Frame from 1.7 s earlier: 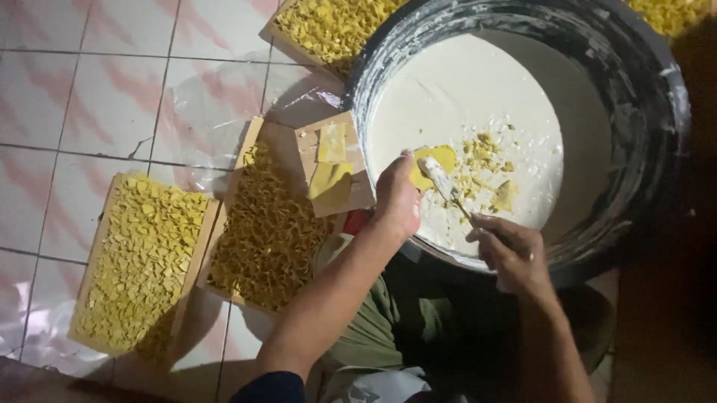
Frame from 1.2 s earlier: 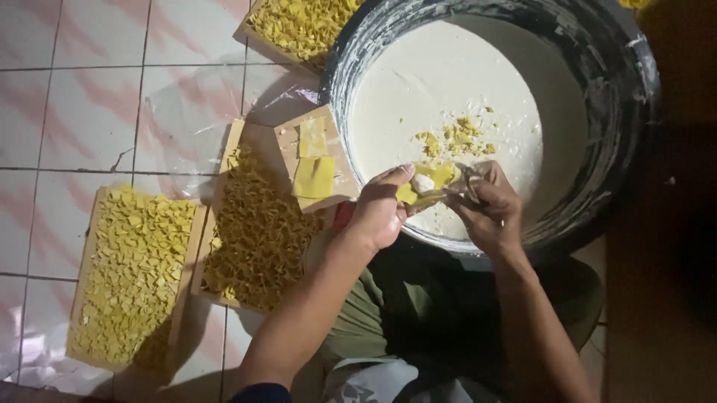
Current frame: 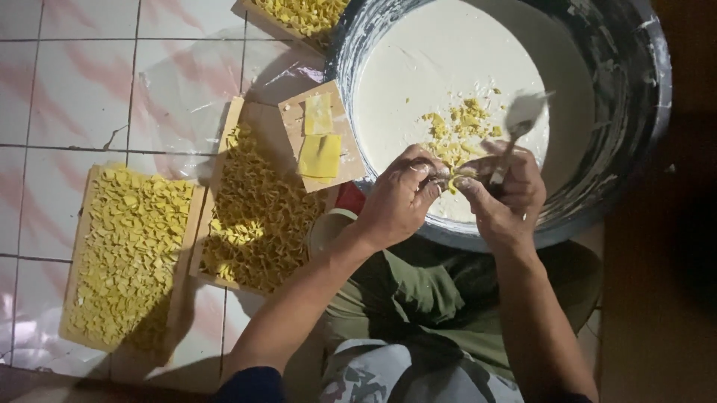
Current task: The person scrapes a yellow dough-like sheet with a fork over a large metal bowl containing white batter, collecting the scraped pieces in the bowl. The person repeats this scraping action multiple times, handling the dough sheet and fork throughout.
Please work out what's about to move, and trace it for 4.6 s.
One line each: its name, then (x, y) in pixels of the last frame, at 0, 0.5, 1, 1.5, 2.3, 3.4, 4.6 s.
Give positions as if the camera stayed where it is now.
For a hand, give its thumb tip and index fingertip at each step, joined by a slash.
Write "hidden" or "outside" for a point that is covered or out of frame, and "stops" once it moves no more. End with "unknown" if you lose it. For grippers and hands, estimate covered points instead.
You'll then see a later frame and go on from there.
metal fork: (513, 137) (485, 127) (456, 141) (444, 149) (434, 159) (432, 160) (343, 115)
yellow square dough wrapper: (453, 179) (433, 182) hidden hidden hidden hidden hidden
left hand: (440, 178)/(441, 175) (418, 190)/(427, 166) (354, 190)/(381, 183) (282, 157)/(286, 159) (324, 176)/(322, 160) (328, 178)/(328, 170) (292, 149)/(295, 145)
right hand: (458, 177)/(484, 143) (443, 184)/(480, 140) (443, 192)/(459, 156) (434, 188)/(438, 172) (426, 195)/(431, 182) (427, 198)/(433, 191) (334, 165)/(335, 162)

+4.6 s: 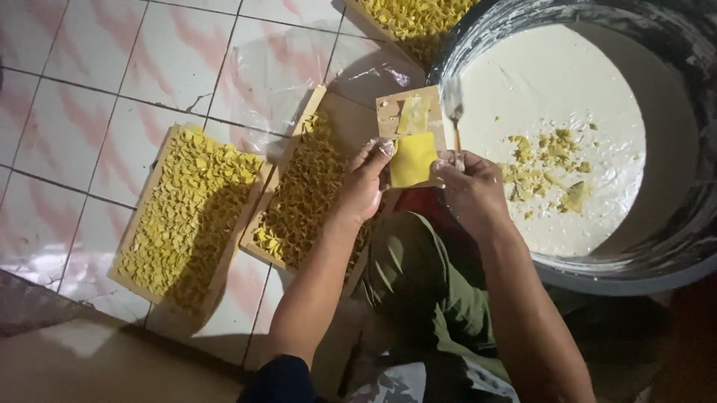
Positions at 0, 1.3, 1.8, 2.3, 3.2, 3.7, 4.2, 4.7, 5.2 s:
metal fork: (455, 120) (459, 117) (484, 109) (509, 116) (570, 132) (535, 197) (513, 241) (532, 193) (589, 194)
yellow square dough wrapper: (412, 159) (428, 155) (423, 159) (424, 160) (464, 165) (464, 148) (453, 155) (513, 173) (521, 167)
yellow square dough wrapper: hidden hidden (450, 157) (463, 160) hidden hidden hidden (410, 154) (410, 154)
left hand: (391, 144)/(393, 141) (428, 168)/(420, 160) (401, 148)/(403, 144) (414, 152)/(411, 144) (471, 149)/(457, 158) (461, 128)/(455, 137) (439, 134)/(440, 142) (490, 151)/(498, 157) (505, 142)/(511, 157)
right hand: (433, 167)/(434, 164) (414, 163)/(425, 158) (459, 150)/(461, 150) (483, 152)/(483, 154) (572, 182)/(565, 159) (546, 255)/(531, 250) (532, 246)/(520, 244) (531, 223)/(540, 213) (574, 234)/(589, 222)

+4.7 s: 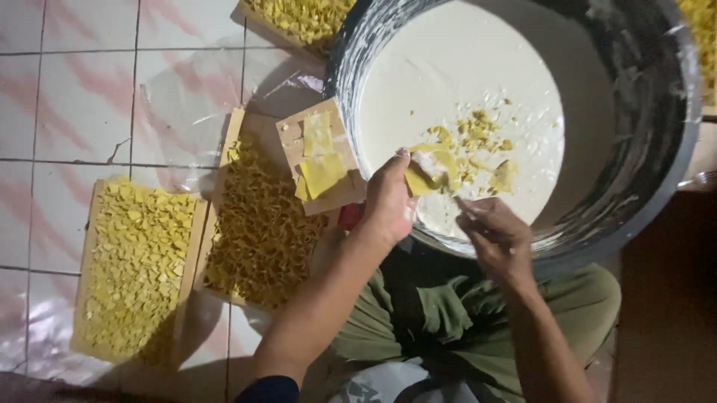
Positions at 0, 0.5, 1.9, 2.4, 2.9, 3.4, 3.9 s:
metal fork: (449, 189) (506, 178) (435, 163) (461, 158) (453, 161) (452, 164) (407, 139)
left hand: (400, 153)/(414, 155) (408, 145)/(419, 159) (399, 228)/(406, 224) (297, 182)/(299, 187) (269, 180)/(262, 167) (339, 181)/(340, 178) (305, 170)/(309, 151)
right hand: (454, 220)/(459, 209) (499, 221)/(511, 206) (434, 219)/(438, 184) (447, 202)/(456, 181) (440, 204)/(448, 188) (438, 206)/(446, 183) (401, 182)/(395, 169)

